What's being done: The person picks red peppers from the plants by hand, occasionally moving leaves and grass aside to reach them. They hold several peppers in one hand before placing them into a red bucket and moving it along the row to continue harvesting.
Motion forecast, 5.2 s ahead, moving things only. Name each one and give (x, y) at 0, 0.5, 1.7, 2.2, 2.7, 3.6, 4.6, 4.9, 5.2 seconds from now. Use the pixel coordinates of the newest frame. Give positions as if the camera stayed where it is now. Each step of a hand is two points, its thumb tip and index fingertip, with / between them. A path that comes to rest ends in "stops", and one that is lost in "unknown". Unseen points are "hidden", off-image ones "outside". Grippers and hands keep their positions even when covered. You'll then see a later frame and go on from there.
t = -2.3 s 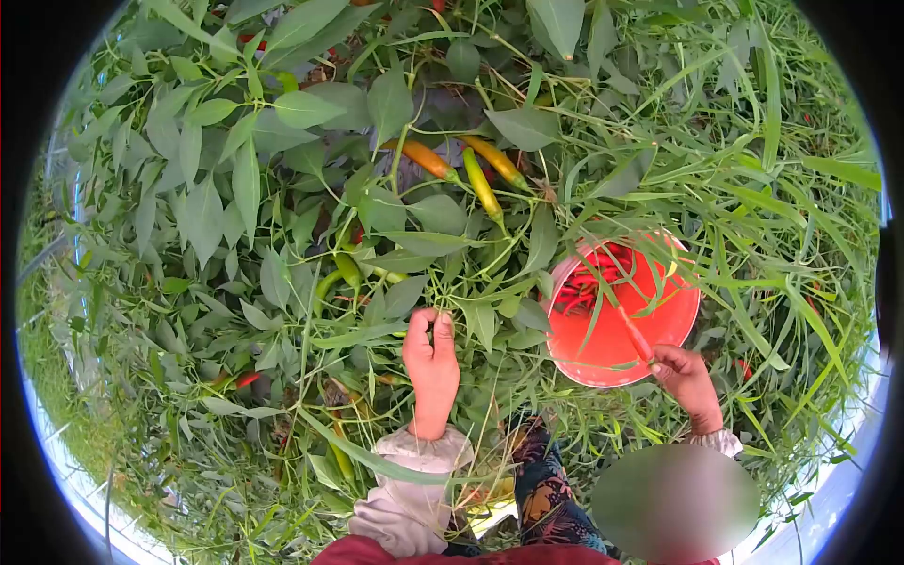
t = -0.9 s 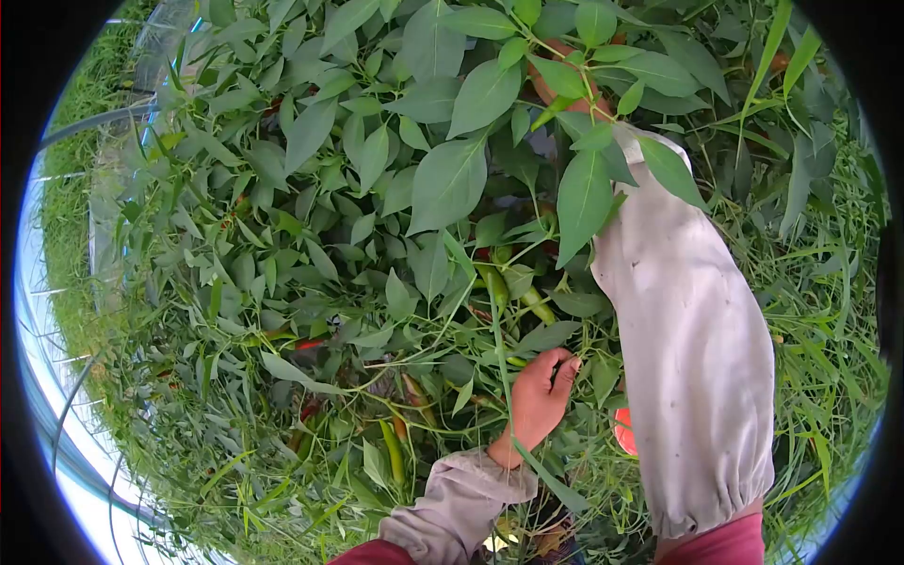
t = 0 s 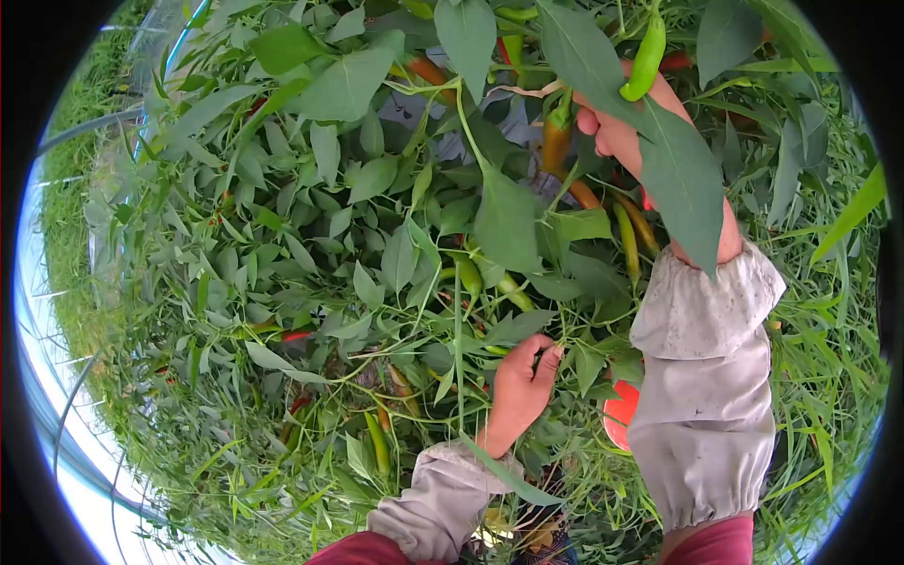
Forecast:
red chili pepper: (646, 196) (641, 249) hidden hidden hidden hidden hidden hidden hidden
bunch of red chili peppers: hidden hidden hidden hidden hidden (141, 291) (263, 380) stops
left hand: (560, 350)/(552, 350) (558, 350)/(551, 350) (406, 353)/(384, 334) (306, 345)/(279, 333) (292, 349)/(279, 339) (287, 360)/(278, 351) (261, 366)/(259, 360) stops
right hand: (572, 83)/(579, 95) (612, 180)/(579, 179) (189, 269)/(171, 260) (245, 287)/(236, 274) (167, 249)/(170, 243) (168, 296)/(171, 291) (246, 296)/(243, 290) (211, 256)/(213, 248) (230, 282)/(233, 279)

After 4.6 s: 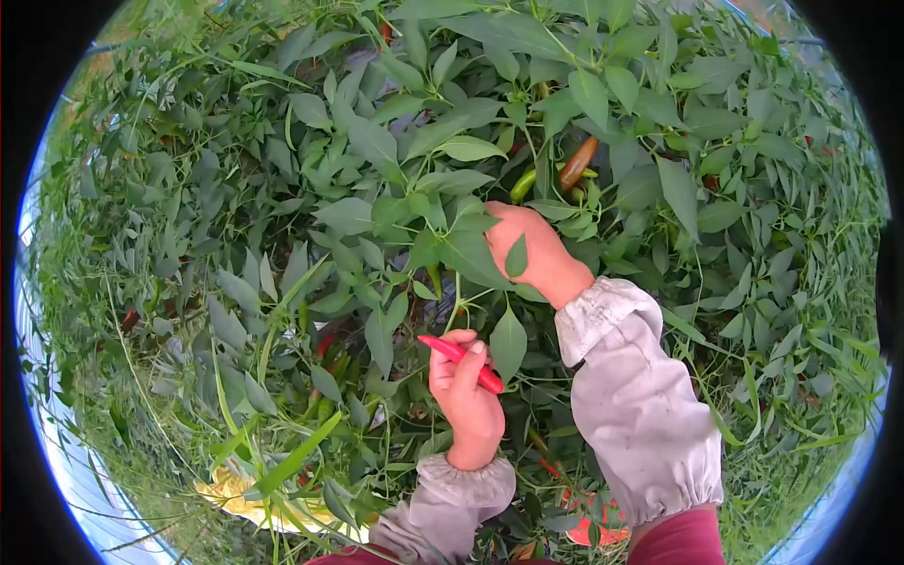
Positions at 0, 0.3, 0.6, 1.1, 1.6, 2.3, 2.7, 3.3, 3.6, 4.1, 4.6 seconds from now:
bunch of red chili peppers: (460, 360) (465, 359) (441, 348) (448, 355) (440, 357) (444, 364) (534, 383) (562, 389) (586, 396) (607, 404) (598, 395)
red chili pepper: hidden (460, 141) (468, 130) (482, 110) (467, 91) (523, 279) (550, 413) hidden hidden hidden hidden
left hand: (478, 346)/(467, 332) (475, 342)/(465, 329) (466, 340)/(455, 328) (468, 343)/(459, 332) (457, 341)/(450, 333) (469, 356)/(460, 336) (556, 384)/(559, 344) (565, 371)/(571, 355) (589, 377)/(594, 361) (615, 387)/(620, 373) (606, 379)/(611, 367)
right hand: (480, 236)/(475, 223) (464, 140)/(465, 132) (434, 178)/(437, 179) (460, 52)/(463, 62) (472, 44)/(465, 47) (380, 271)/(399, 272) (565, 353)/(572, 355) (711, 219)/(714, 185) (757, 198)/(754, 183) (644, 255)/(642, 214) (709, 193)/(702, 180)

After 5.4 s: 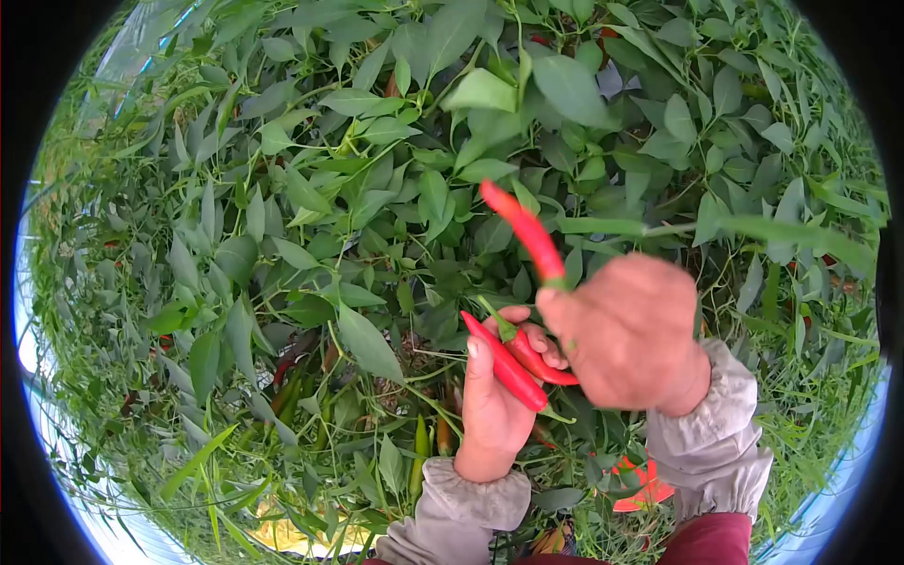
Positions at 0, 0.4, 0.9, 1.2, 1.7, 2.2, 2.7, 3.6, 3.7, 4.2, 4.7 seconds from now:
bunch of red chili peppers: (514, 363) (499, 357) (487, 353) (500, 354) (516, 351) (519, 352) (503, 360) (484, 359) (483, 358) (493, 353) (487, 350)
orange chili pepper: hidden hidden hidden hidden hidden hidden hidden (582, 53) (582, 53) (632, 59) (676, 68)
left hand: (485, 334)/(515, 312) (516, 344)/(502, 323) (500, 336)/(493, 319) (514, 337)/(505, 321) (531, 336)/(522, 321) (534, 334)/(525, 320) (508, 348)/(509, 318) (492, 357)/(482, 330) (496, 355)/(483, 330) (506, 353)/(491, 324) (498, 348)/(488, 324)
right hand: (576, 310)/(566, 290) (550, 151)/(512, 97) (565, 139)/(560, 120) (565, 70)/(571, 66) (549, 40)/(547, 40) (553, 42)/(558, 45) (725, 179)/(700, 167) (506, 115)/(530, 74) (513, 117)/(530, 76) (605, 37)/(603, 28) (683, 35)/(650, 27)

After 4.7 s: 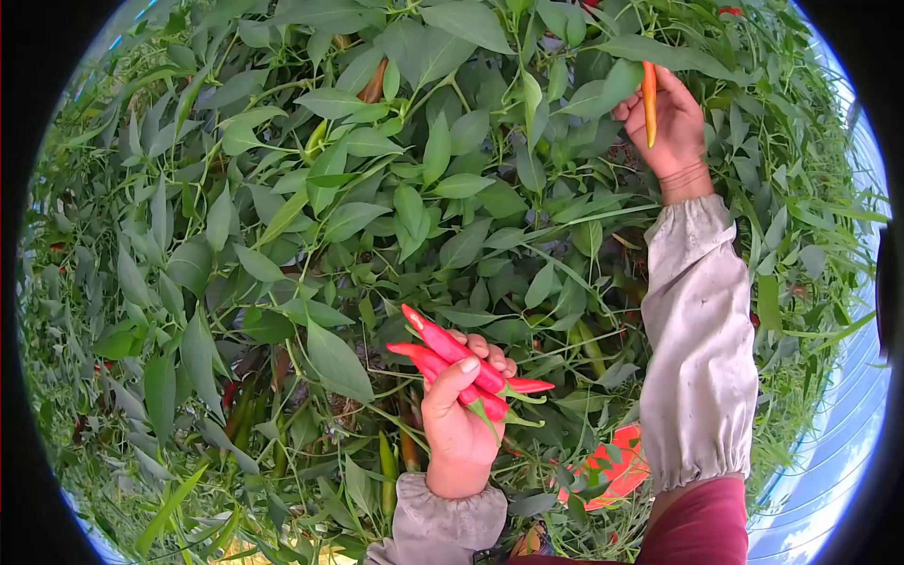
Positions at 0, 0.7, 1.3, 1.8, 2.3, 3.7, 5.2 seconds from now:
bunch of red chili peppers: (460, 367) (479, 375) (507, 371) (476, 332) (446, 317) (471, 377) (435, 345)
orange chili pepper: (650, 99) (839, 279) (723, 74) (634, 4) (634, 4) hidden hidden
left hand: (472, 365)/(459, 341) (497, 381)/(484, 349) (522, 374)/(508, 344) (495, 332)/(480, 308) (464, 314)/(452, 295) (489, 389)/(481, 348) (441, 333)/(434, 318)
right hand: (662, 69)/(632, 58) (850, 218)/(839, 207) outside (560, 28)/(561, 30) (556, 21)/(558, 17) (723, 167)/(702, 176) (505, 10)/outside

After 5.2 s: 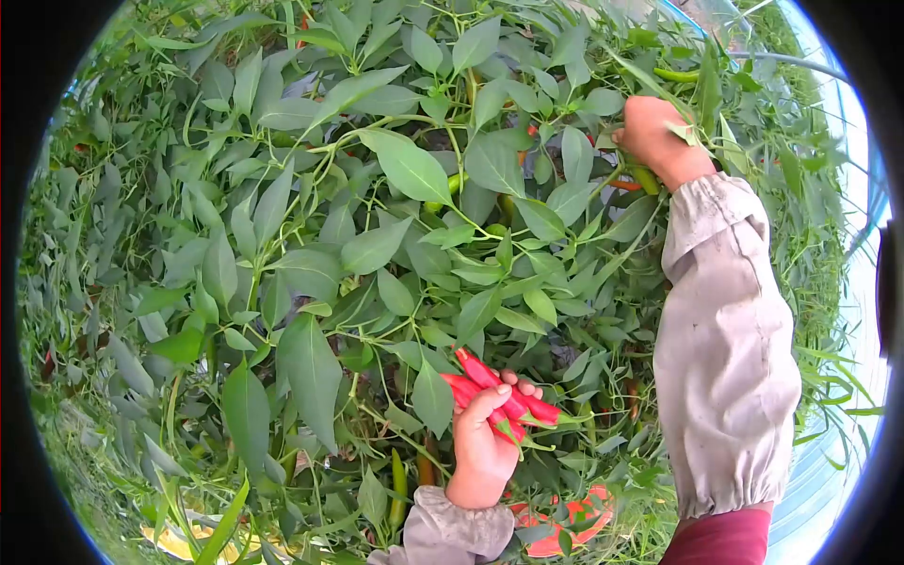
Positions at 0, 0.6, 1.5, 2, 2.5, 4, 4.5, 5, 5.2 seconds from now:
bunch of red chili peppers: (494, 398) (493, 389) (507, 419) (506, 398) (486, 391) (571, 441) (575, 454) (588, 453) (583, 452)
red chili pepper: hidden (616, 124) (519, 386) hidden hidden hidden hidden hidden hidden
left hand: (504, 390)/(497, 376) (495, 383)/(491, 370) (534, 449)/(522, 397) (536, 412)/(510, 375) (518, 405)/(489, 371) (583, 468)/(582, 412) (585, 476)/(584, 433) (595, 475)/(595, 434) (593, 473)/(590, 434)
right hand: (621, 130)/(640, 127) (626, 173)/(627, 167) (578, 432)/(580, 416) (503, 243)/(488, 179) (577, 347)/(568, 334) (600, 291)/(592, 277) (669, 280)/(661, 262) (657, 278)/(643, 271) (623, 269)/(614, 256)

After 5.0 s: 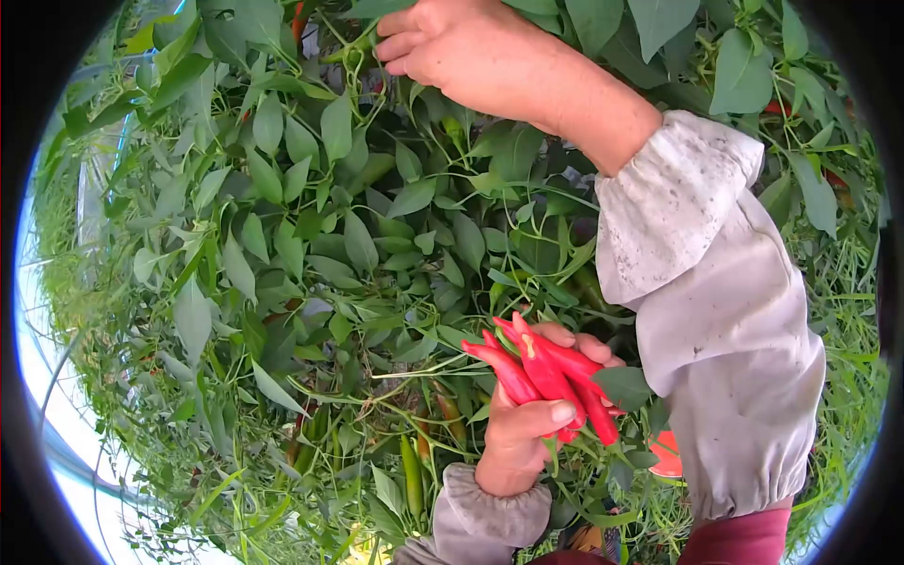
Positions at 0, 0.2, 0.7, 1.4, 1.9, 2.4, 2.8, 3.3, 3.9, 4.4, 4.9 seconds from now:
bunch of red chili peppers: (544, 374) (543, 372) (502, 362) (456, 373) (469, 400) (442, 530) hidden hidden hidden hidden hidden
left hand: (567, 415)/(564, 331) (568, 410)/(564, 332) (524, 404)/(524, 321) (473, 413)/(477, 334) (488, 433)/(485, 356) (450, 550)/(436, 491) unknown
right hand: (392, 61)/(389, 74) (409, 90)/(404, 87) (423, 157)/(423, 147) (430, 154)/(433, 149) (469, 128)/(462, 117) (788, 364)/(740, 387) unknown

